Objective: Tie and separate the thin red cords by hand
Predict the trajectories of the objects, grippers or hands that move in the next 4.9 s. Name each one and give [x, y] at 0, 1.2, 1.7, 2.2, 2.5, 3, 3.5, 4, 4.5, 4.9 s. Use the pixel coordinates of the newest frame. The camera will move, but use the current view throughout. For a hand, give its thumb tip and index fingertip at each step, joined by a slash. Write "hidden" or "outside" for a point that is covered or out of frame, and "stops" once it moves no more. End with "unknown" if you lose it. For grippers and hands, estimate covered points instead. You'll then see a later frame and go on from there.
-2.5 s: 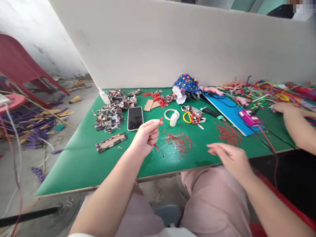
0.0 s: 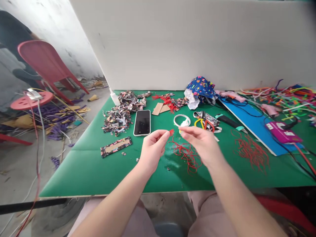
bundle of thin red cords: [170, 134] [183, 142] [183, 142] [183, 141] [184, 142] [184, 142] [184, 142] [184, 141] [185, 142] [182, 141]
left hand: [171, 133]/[171, 136] [181, 141]/[182, 144] [180, 142]/[182, 143] [181, 142]/[182, 144] stops
right hand: [180, 135]/[177, 128] [186, 139]/[183, 140] [185, 140]/[182, 140] [187, 139]/[185, 140] [187, 141]/[184, 140] [186, 141]/[184, 142] [186, 141]/[184, 141] [186, 141]/[185, 142] [187, 141]/[185, 142] [182, 144]/[181, 142]

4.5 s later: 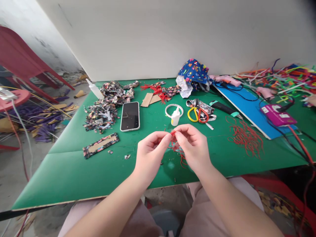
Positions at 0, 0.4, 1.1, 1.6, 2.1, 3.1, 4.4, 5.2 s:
right hand: [176, 133]/[173, 134] [169, 137]/[169, 134] [173, 134]/[171, 134] [175, 133]/[172, 134] [176, 133]/[173, 135] [175, 134]/[172, 133] [177, 131]/[175, 134] [172, 138]/[173, 136]

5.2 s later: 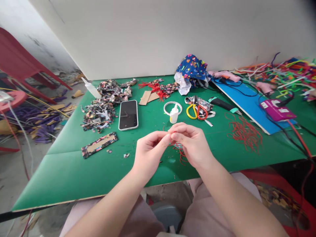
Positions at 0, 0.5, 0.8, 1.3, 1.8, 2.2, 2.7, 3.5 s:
bundle of thin red cords: [171, 138] [172, 136] [177, 129] [196, 122] [225, 120] [231, 118] [245, 119] [225, 123]
single thin red cord: hidden hidden hidden hidden hidden [178, 137] [191, 130] [199, 130]
left hand: [172, 135]/[174, 140] [174, 135]/[176, 140] [174, 137]/[177, 141] [177, 142]/[178, 146] [171, 138]/[169, 133] [178, 136]/[175, 138] [192, 123]/[188, 125] [202, 121]/[199, 118]
right hand: [170, 135]/[171, 134] [175, 123]/[175, 124] [185, 112]/[185, 114] [212, 101]/[209, 103] [239, 101]/[237, 104] [243, 103]/[239, 105] [255, 101]/[252, 103] [226, 114]/[222, 115]

